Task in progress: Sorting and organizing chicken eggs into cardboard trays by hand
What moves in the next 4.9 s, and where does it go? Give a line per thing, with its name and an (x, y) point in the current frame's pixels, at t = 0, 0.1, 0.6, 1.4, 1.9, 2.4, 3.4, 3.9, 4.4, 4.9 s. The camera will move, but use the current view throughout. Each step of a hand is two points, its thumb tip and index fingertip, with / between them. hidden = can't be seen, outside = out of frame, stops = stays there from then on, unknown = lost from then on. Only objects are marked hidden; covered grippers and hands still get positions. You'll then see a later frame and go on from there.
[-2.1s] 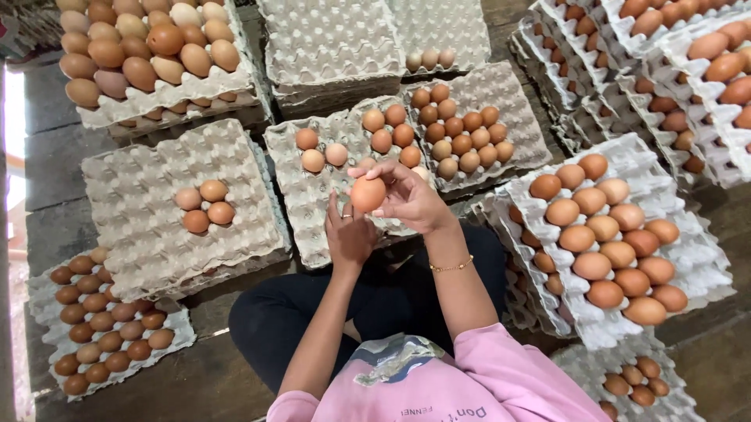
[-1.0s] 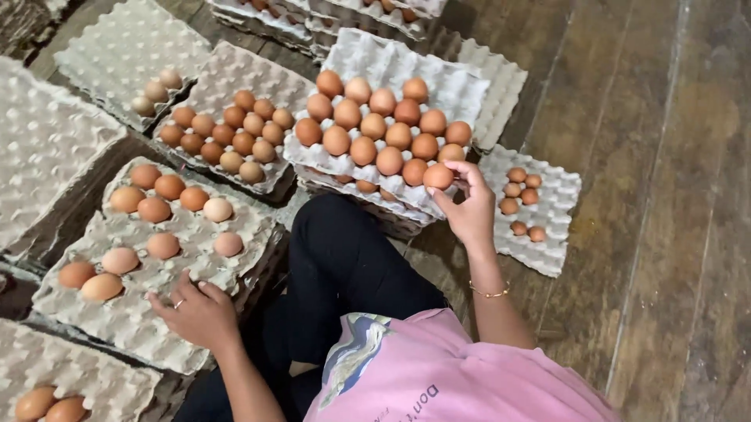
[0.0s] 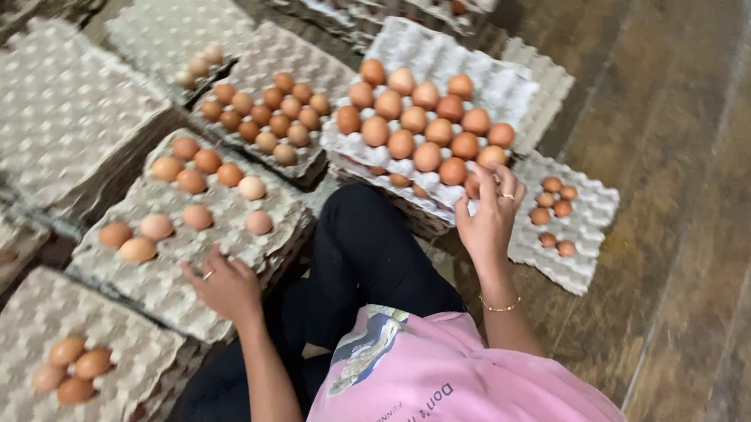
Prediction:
brown egg: (474, 185) (460, 200) stops
tan egg: (167, 168) (167, 168) (167, 168) (156, 194) (221, 219) (410, 123) (425, 87) stops
brown egg: (208, 161) (208, 161) (208, 161) (208, 161) (208, 161) (208, 161) (208, 161) (203, 171) (201, 189) (221, 243)
left hand: (232, 260)/(219, 246) (233, 259)/(219, 246) (225, 270)/(207, 255) (216, 275)/(202, 259) (223, 274)/(206, 259) (222, 267)/(208, 252) (218, 271)/(205, 255) (216, 277)/(202, 261) (212, 275)/(200, 261) (209, 273)/(195, 257)
right hand: (459, 195)/(466, 167) (424, 189)/(427, 165) (211, 202)/(201, 184) (158, 178)/(164, 172) (223, 196)/(207, 199) (404, 137)/(406, 99) (298, 195)/(279, 175) (205, 187)/(197, 163) (211, 185)/(195, 168) (233, 232)/(196, 221)

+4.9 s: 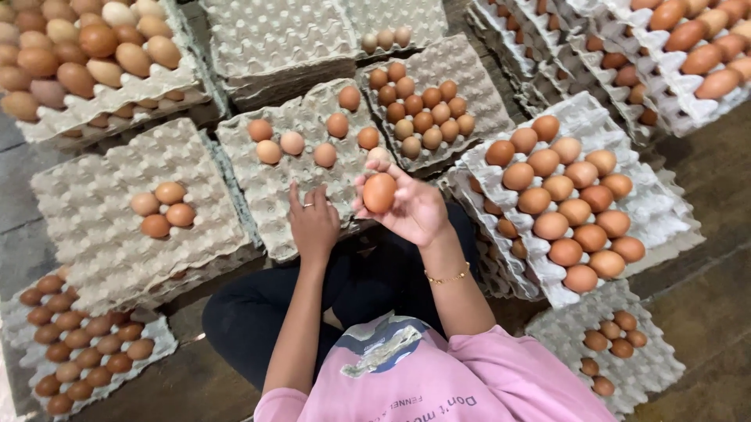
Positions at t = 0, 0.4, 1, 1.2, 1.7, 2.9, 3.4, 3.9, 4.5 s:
brown egg: (379, 192) (556, 201) (632, 207) (633, 208) stops
brown egg: (337, 124) (337, 124) (337, 124) (337, 124) (337, 124) (332, 152) (366, 172) (558, 206) (661, 234)
right hand: (397, 190)/(371, 164) (543, 217)/(578, 180) (625, 213)/(642, 197) (632, 214)/(640, 199) (460, 183)/(462, 168) (341, 143)/(333, 142) (372, 171)/(349, 163) (540, 217)/(572, 191) (646, 236)/(664, 233)

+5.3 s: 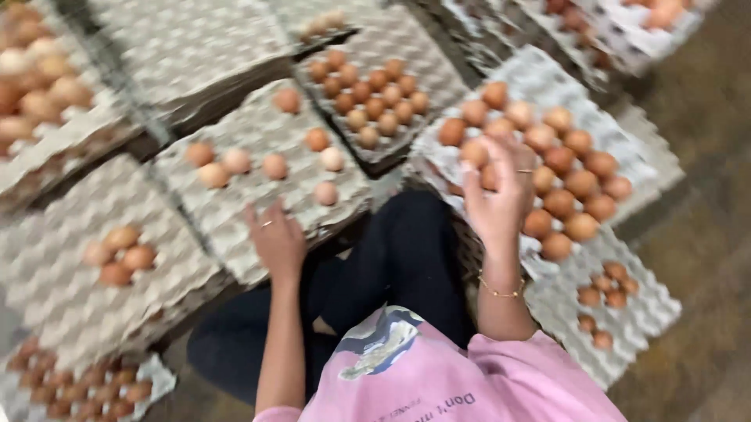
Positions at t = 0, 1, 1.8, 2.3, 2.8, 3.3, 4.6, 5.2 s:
brown egg: (286, 101) (259, 143) (310, 212) (535, 80) (532, 89) (530, 98) stops
pinkish egg: (325, 193) (325, 193) (325, 193) (325, 193) (325, 193) (323, 194) (483, 57) (512, 70)
left hand: (290, 222)/(282, 201) (280, 222)/(273, 203) (286, 227)/(274, 204) (282, 216)/(274, 196) (290, 217)/(278, 196) (332, 206)/(314, 186) (311, 214)/(278, 198) (310, 217)/(281, 201)
right hand: (462, 162)/(475, 139) (270, 153)/(271, 122) (330, 223)/(314, 181) (527, 89)/(543, 74) (502, 77)/(512, 61) (344, 183)/(344, 171) (490, 72)/(484, 44) (512, 69)/(517, 48)

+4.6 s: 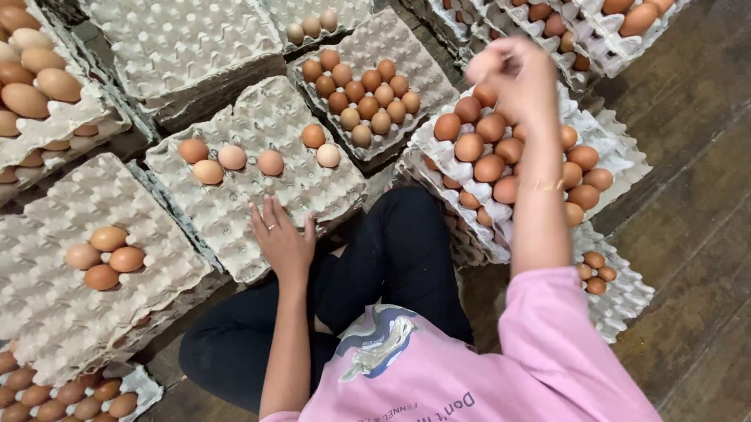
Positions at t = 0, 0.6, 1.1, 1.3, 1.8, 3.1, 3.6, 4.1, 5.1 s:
pinkish egg: (483, 67) (504, 81) (505, 90) stops
pale pink egg: (232, 157) (232, 157) (232, 157) (236, 163) (266, 154) (573, 113) (549, 123) (552, 121) (560, 118)
light tan egg: (208, 171) (208, 171) (208, 171) (217, 173) (206, 198) (351, 184) (388, 167) (450, 149) (579, 136)
left hand: (308, 216)/(276, 199) (307, 219)/(278, 203) (228, 186)/(191, 169) (234, 184)/(206, 165) (189, 204)/(199, 194) (332, 191)/(356, 178) (372, 173)/(387, 152) (440, 151)/(441, 132) (460, 179)/(447, 141)
right hand: (488, 82)/(483, 55) (505, 80)/(509, 60) (291, 153)/(278, 130) (254, 176)/(235, 152) (273, 139)/(257, 138) (571, 127)/(582, 99) (544, 137)/(548, 111) (553, 135)/(541, 120) (569, 150)/(591, 131)

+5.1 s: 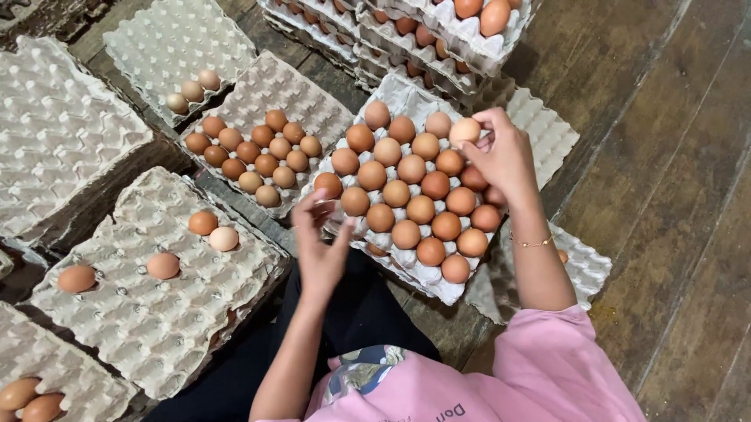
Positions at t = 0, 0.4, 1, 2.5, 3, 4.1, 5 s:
orange-brown egg: (203, 222) (203, 222) (203, 222) (229, 273) (375, 216) (415, 113) (412, 107)
light brown egg: (163, 266) (163, 266) (163, 266) (180, 303) (196, 297) (270, 244) (408, 88)
left hand: (353, 220)/(323, 189) (259, 230)/(224, 217) (180, 298)/(144, 292) (146, 305)/(196, 281) (165, 289)/(216, 279) (247, 231)/(288, 230) (261, 228)/(224, 207)
right hand: (460, 149)/(475, 123) (468, 152)/(470, 127) (346, 241)/(331, 197) (226, 248)/(195, 253) (379, 231)/(369, 182) (417, 110)/(413, 107) (414, 96)/(402, 78)

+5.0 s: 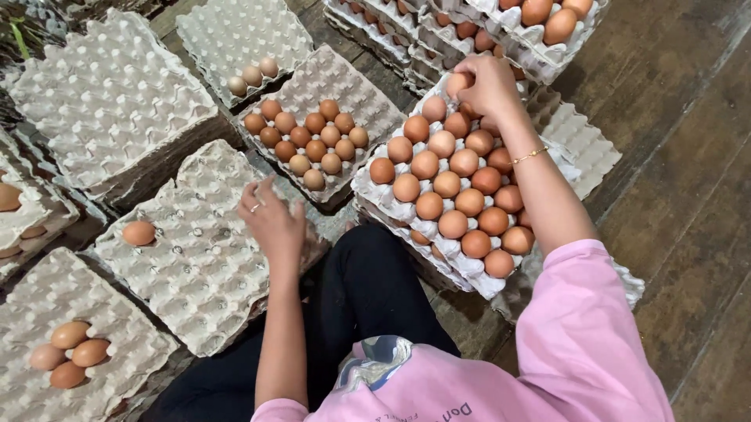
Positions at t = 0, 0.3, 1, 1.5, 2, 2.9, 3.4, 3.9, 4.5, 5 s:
light brown egg: (460, 84) (445, 86) stops
cream egg: (276, 210) (277, 210) (242, 241) (159, 317) (164, 307) (336, 260) (357, 249) (316, 238) (265, 106) (299, 61)
brown egg: (138, 233) (138, 233) (138, 233) (148, 228) (169, 259) (467, 183) (529, 144) (524, 150) (524, 150) hidden
left hand: (302, 204)/(273, 179) (292, 209)/(270, 194) (243, 253)/(230, 229) (133, 325)/(146, 298) (134, 314)/(150, 291) (314, 249)/(334, 235) (340, 243)/(368, 222) (328, 251)/(299, 228) (252, 253)/(215, 238) (267, 254)/(227, 237)
right hand: (464, 92)/(455, 74) (453, 96)/(441, 75) (326, 133)/(303, 121) (157, 240)/(165, 216) (187, 244)/(177, 231) (457, 193)/(471, 157) (523, 152)/(532, 135) (359, 221)/(337, 219) (276, 100)/(271, 99) (301, 69)/(305, 55)

